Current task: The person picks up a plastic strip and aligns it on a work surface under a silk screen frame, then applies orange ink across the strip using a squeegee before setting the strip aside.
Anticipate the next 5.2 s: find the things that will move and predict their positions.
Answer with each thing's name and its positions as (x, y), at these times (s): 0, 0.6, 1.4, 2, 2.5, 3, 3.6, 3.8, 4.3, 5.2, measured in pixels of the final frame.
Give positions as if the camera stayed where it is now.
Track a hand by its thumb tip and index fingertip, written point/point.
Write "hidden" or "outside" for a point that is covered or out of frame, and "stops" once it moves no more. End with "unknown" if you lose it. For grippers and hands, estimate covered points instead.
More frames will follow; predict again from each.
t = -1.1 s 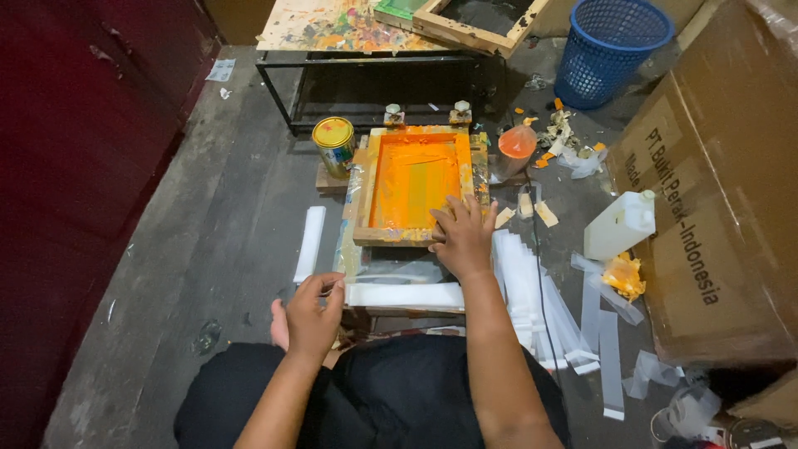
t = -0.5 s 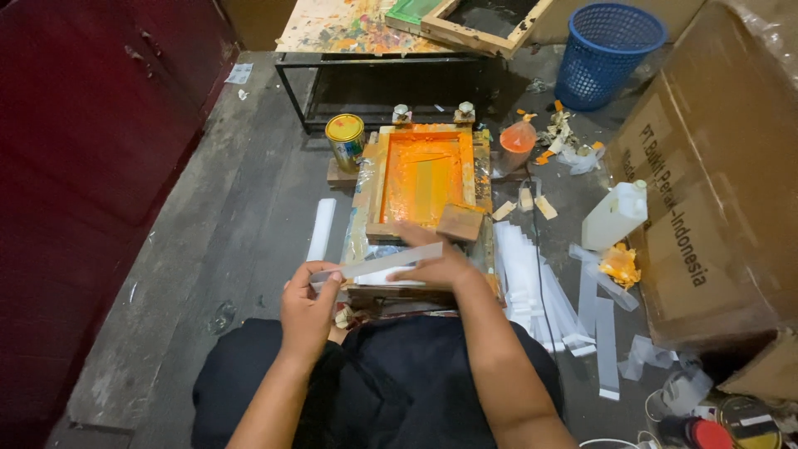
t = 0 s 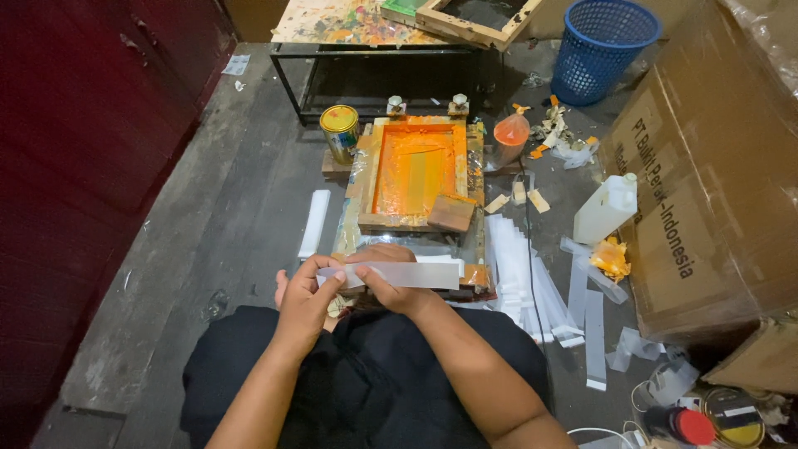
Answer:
translucent plastic strip: (389, 276) (365, 274) (320, 330) (342, 372) (319, 373) (308, 407) (316, 393) (323, 369) (395, 296) (370, 265)
left hand: (342, 273)/(345, 266) (327, 281)/(327, 274) (315, 332)/(270, 300) (293, 378)/(303, 368) (253, 371)/(256, 363) (228, 393)/(227, 393) (236, 384)/(232, 362) (239, 367)/(233, 345) (329, 307)/(322, 296) (313, 267)/(302, 263)
right hand: (359, 265)/(344, 262) (387, 258)/(403, 281) (393, 327)/(389, 312) (425, 371)/(426, 350) (407, 388)/(412, 371) (402, 442)/(404, 416) (386, 415)/(415, 357) (389, 390)/(398, 318) (379, 298)/(368, 280) (424, 258)/(419, 249)

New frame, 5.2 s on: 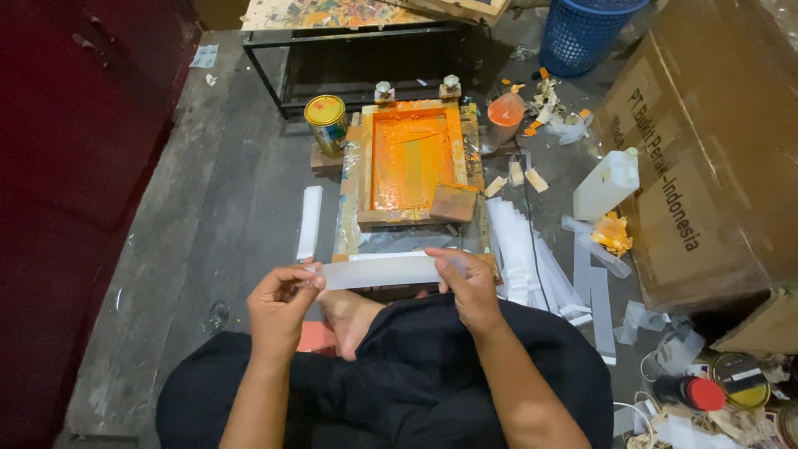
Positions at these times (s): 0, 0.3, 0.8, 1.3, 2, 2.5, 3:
translucent plastic strip: (384, 271) (367, 272) (353, 290) (413, 279) (379, 269) (371, 272) (335, 295)
left hand: (325, 280)/(313, 276) (306, 281)/(280, 274) (379, 284)/(349, 244) (426, 266)/(443, 237) (366, 257)/(387, 229) (317, 272)/(331, 264) (283, 309)/(280, 297)
right hand: (439, 258)/(431, 248) (437, 258)/(429, 249) (424, 272)/(422, 267) (434, 272)/(437, 271) (450, 258)/(452, 258) (434, 259)/(438, 256) (388, 282)/(389, 276)

